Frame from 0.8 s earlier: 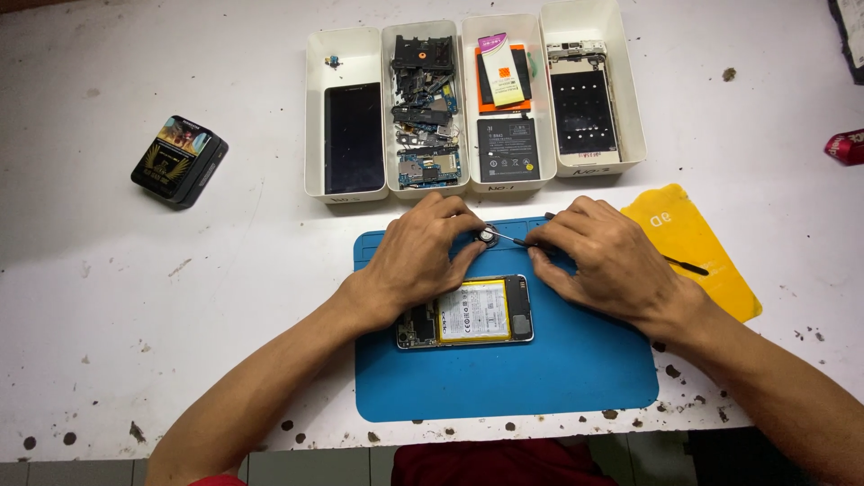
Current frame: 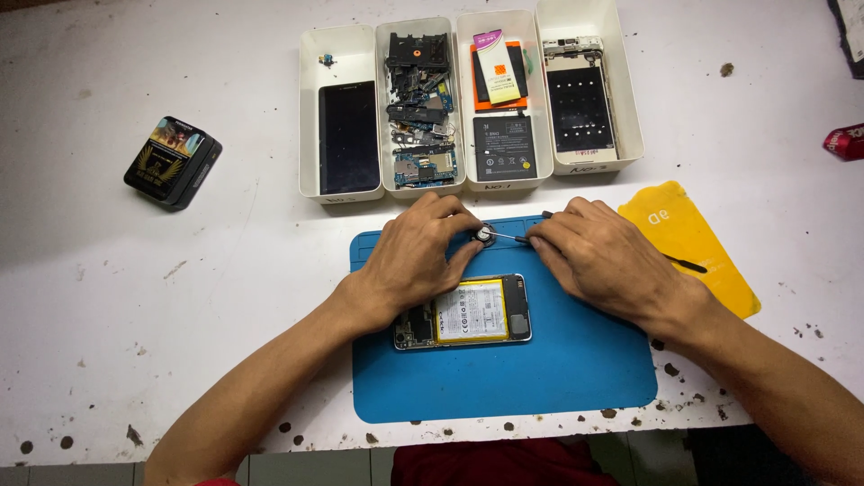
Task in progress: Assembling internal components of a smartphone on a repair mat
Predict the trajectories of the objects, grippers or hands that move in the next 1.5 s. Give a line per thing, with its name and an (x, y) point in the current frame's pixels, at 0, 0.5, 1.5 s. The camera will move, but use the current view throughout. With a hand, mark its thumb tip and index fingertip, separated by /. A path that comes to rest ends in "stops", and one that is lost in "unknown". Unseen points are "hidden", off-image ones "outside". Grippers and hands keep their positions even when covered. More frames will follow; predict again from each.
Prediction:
right hand: (533, 239)/(539, 244) (533, 236)/(538, 240) (522, 243)/(519, 230)

